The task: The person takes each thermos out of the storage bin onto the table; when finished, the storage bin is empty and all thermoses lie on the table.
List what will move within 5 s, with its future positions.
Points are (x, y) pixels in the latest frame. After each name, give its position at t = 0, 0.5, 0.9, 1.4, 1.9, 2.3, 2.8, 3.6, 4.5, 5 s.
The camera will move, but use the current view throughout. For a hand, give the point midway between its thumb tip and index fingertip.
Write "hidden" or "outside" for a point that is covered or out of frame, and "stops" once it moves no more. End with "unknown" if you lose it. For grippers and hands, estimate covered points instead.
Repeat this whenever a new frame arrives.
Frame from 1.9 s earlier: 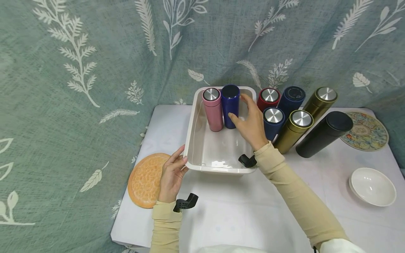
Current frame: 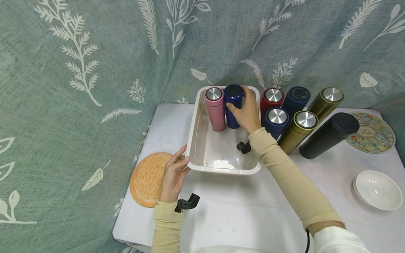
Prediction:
glossy royal blue thermos with black lid: (234, 105) (233, 104) (235, 104) (238, 107) (236, 113) (235, 123) (231, 124) (233, 123) (268, 127) (293, 133)
right hand: (227, 94) (226, 94) (227, 96) (228, 99) (227, 105) (224, 110) (221, 113) (225, 112) (262, 114) (290, 118)

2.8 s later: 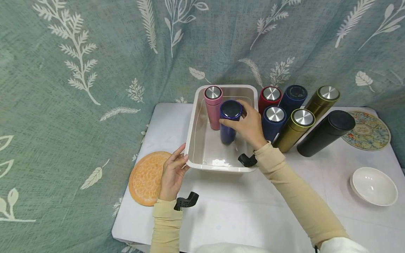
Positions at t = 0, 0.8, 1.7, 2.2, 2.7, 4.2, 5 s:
glossy royal blue thermos with black lid: (230, 122) (232, 120) (265, 124) (290, 130) (305, 136) (330, 157) (331, 157)
right hand: (219, 112) (223, 110) (260, 111) (287, 115) (305, 119) (330, 142) (333, 142)

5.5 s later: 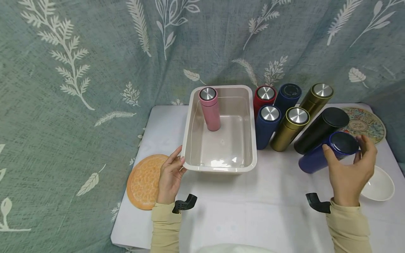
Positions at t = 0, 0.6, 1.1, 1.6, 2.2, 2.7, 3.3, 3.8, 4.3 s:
right hand: (335, 140) (323, 134) (274, 123) (232, 117) (218, 103) (210, 105) (208, 103) (203, 100) (201, 100)

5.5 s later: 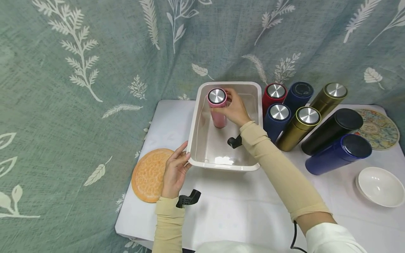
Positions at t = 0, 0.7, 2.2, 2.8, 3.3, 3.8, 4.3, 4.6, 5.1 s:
pink thermos with silver lid: (218, 108) (221, 113) (232, 124) (286, 127) (311, 138) (304, 147) (300, 151) (303, 152) (304, 151)
right hand: (208, 100) (210, 106) (218, 114) (275, 114) (303, 124) (294, 133) (292, 140) (296, 141) (298, 140)

